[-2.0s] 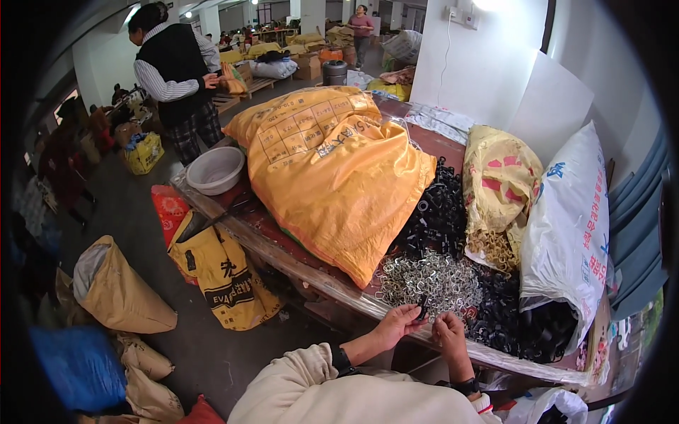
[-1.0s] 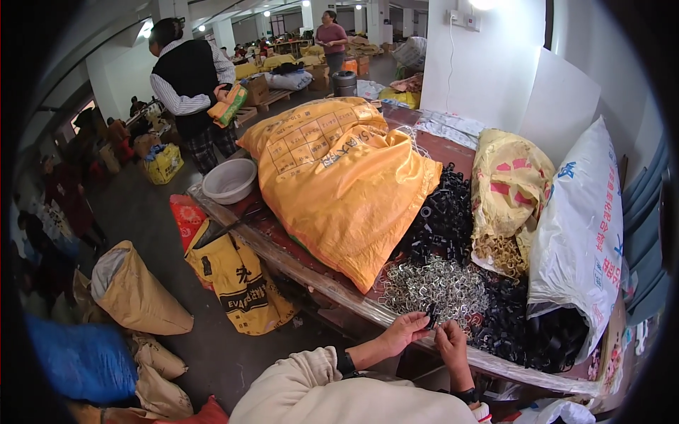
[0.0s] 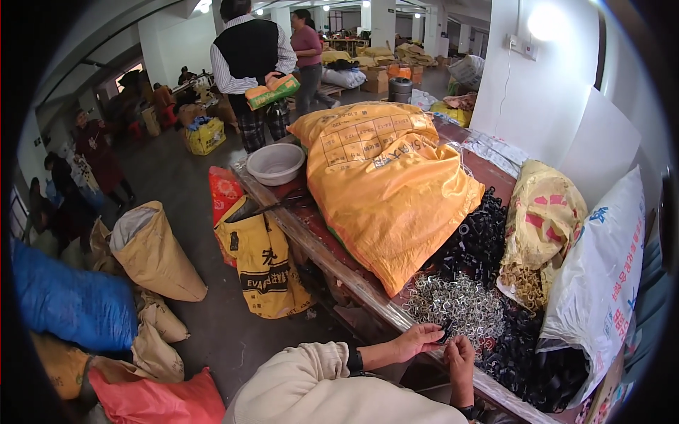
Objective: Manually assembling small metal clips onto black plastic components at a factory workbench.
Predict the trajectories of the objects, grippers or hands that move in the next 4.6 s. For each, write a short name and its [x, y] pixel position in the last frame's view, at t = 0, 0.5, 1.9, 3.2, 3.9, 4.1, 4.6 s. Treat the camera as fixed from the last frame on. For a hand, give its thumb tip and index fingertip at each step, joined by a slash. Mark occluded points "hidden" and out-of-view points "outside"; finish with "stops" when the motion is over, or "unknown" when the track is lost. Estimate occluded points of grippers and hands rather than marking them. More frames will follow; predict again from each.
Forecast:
black plastic stem component: [445, 332] [446, 330] [436, 339] [434, 340] [436, 337] [437, 331] [440, 315]
left hand: [438, 332]/[443, 333] [440, 328]/[444, 330] [432, 331]/[436, 336] [433, 335]/[437, 340] [430, 335]/[436, 337] [417, 318]/[422, 314] [433, 321]/[442, 312]
right hand: [451, 341]/[452, 345] [453, 340]/[454, 344] [438, 336]/[442, 336] [439, 342]/[443, 339] [447, 339]/[451, 334] [475, 341]/[479, 341] [497, 354]/[503, 351]

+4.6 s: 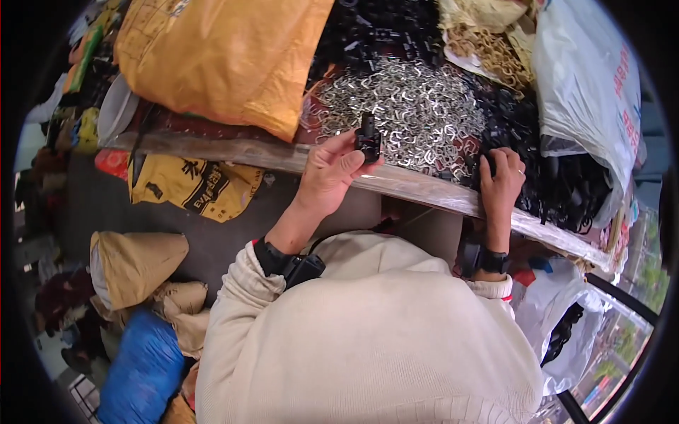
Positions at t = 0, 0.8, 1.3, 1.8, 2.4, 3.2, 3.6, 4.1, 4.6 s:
black plastic stem component: [367, 139] [373, 157] [375, 157] [374, 171] [394, 179] [393, 177] [390, 156] [391, 164] [402, 176]
small silver metal clip: hidden hidden hidden hidden hidden [401, 176] [416, 163] hidden hidden
left hand: [359, 154]/[370, 132] [362, 149]/[379, 152] [363, 145]/[381, 153] [361, 156]/[379, 168] [384, 166]/[398, 180] [379, 168]/[393, 177] [374, 156]/[390, 159] [375, 161]/[390, 167] [389, 174]/[396, 176]
right hand: [488, 158]/[495, 154] [484, 157]/[491, 151] [482, 157]/[490, 151] [476, 163]/[482, 156] [408, 182]/[410, 175] [415, 174]/[414, 175] [418, 169]/[419, 168] [415, 177]/[421, 178] [416, 185]/[420, 182]

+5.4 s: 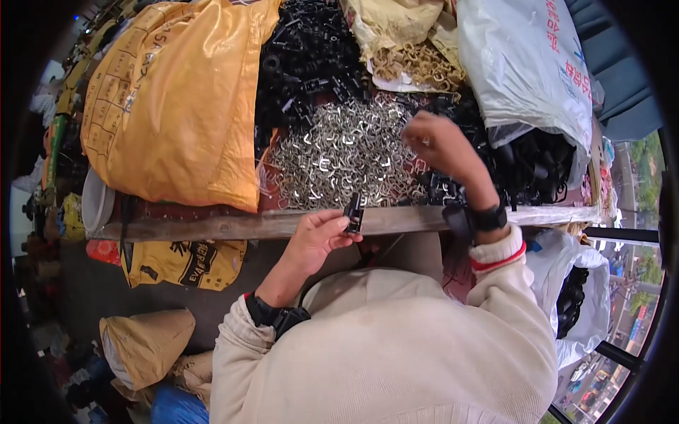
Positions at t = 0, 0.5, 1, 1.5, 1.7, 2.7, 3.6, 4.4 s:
black plastic stem component: [353, 215] [340, 208] [356, 204] [354, 195] [352, 198] [370, 208] [391, 221] [389, 240]
tan plastic clip: hidden hidden [391, 167] [375, 186] [369, 193] [392, 212] [394, 211] [395, 232]
left hand: [341, 217]/[353, 215] [329, 216]/[340, 213] [342, 212]/[354, 210] [342, 207]/[349, 192] [346, 211]/[353, 196] [357, 211]/[364, 203] [377, 214]/[388, 215] [377, 230]/[390, 229]
right hand: [408, 151]/[411, 145] [396, 82]/[401, 78] [397, 146]/[393, 163] [370, 177]/[365, 190] [368, 196]/[360, 194] [403, 207]/[398, 209] [403, 202]/[404, 211] [401, 224]/[403, 229]

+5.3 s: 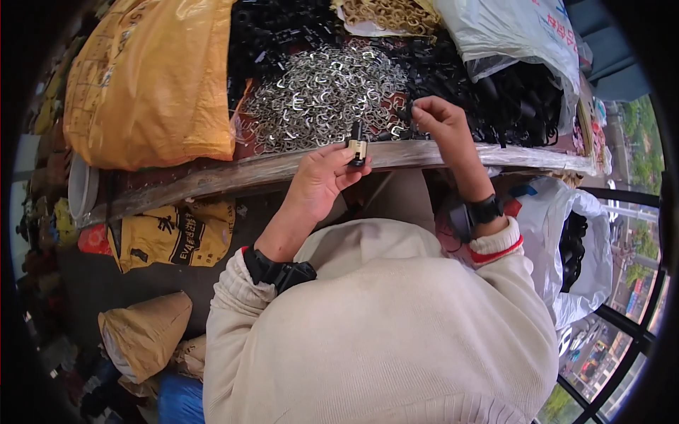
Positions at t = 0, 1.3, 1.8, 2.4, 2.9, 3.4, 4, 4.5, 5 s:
black plastic stem component: [355, 146] hidden [296, 150] hidden hidden hidden hidden hidden hidden
black plastic handle with strap: hidden hidden hidden [349, 146] [354, 147] [354, 198] [348, 236] [349, 236] [356, 230]
left hand: [347, 150]/[360, 148] [355, 150]/[367, 160] [288, 150]/[298, 150] [312, 164]/[321, 158] unknown
right hand: [415, 115]/[413, 106] [488, 81]/[497, 73] [470, 65]/[481, 57] [342, 118]/[335, 133] [355, 118]/[348, 130] [346, 178]/[347, 191] [339, 222]/[344, 227] [345, 230]/[341, 222] [358, 239]/[349, 226]

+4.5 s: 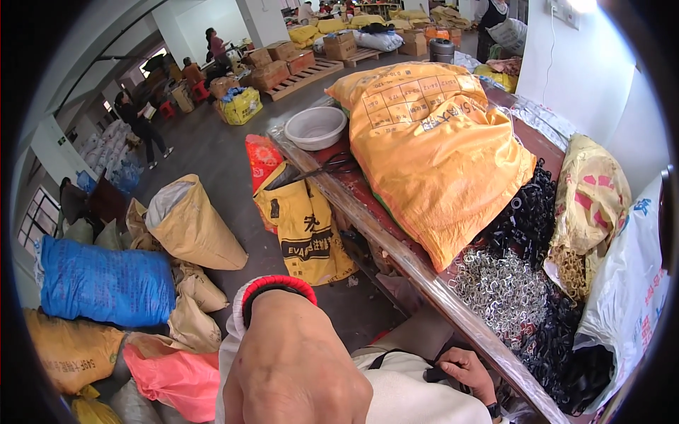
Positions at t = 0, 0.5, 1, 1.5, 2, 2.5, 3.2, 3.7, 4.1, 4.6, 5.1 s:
black plastic stem component: hidden hidden [458, 280] [469, 308] [464, 325] hidden hidden hidden hidden hidden hidden
tan plastic clip: hidden hidden [453, 276] [468, 308] [465, 324] hidden hidden hidden hidden hidden hidden
black plastic handle with strap: [437, 374] [443, 375] [492, 316] [490, 318] [476, 333] [474, 324] [482, 343] [489, 333] [487, 338] [486, 350] [496, 340]
right hand: [440, 369]/[440, 364] [439, 380]/[442, 369] [500, 311]/[496, 310] [505, 306]/[496, 308] [496, 321]/[488, 323] [486, 326]/[481, 319] [470, 363]/[483, 321] [479, 337]/[489, 318] [480, 339]/[487, 324] [472, 348]/[482, 335] [480, 349]/[506, 319]

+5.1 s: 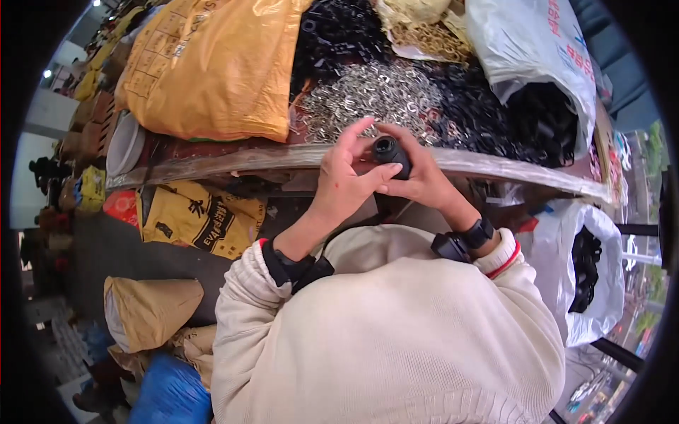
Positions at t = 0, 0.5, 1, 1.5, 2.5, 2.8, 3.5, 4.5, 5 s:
black plastic handle with strap: [390, 156] [401, 171] [589, 227] hidden hidden hidden hidden hidden hidden
left hand: [392, 167]/[376, 123] [406, 189]/[398, 140] [390, 172]/[382, 135] [331, 148]/[327, 130] [338, 159]/[335, 143] [339, 157]/[335, 142] [331, 151]/[329, 139] [328, 164]/[328, 152] [329, 164]/[327, 152]
right hand: [380, 179]/[382, 128] [390, 195]/[386, 160] [592, 222]/[589, 200] [525, 106]/[510, 96] [416, 13]/[415, 16] [414, 14]/[412, 17] [428, 44]/[433, 43] [460, 30]/[454, 20] [457, 21]/[451, 9]

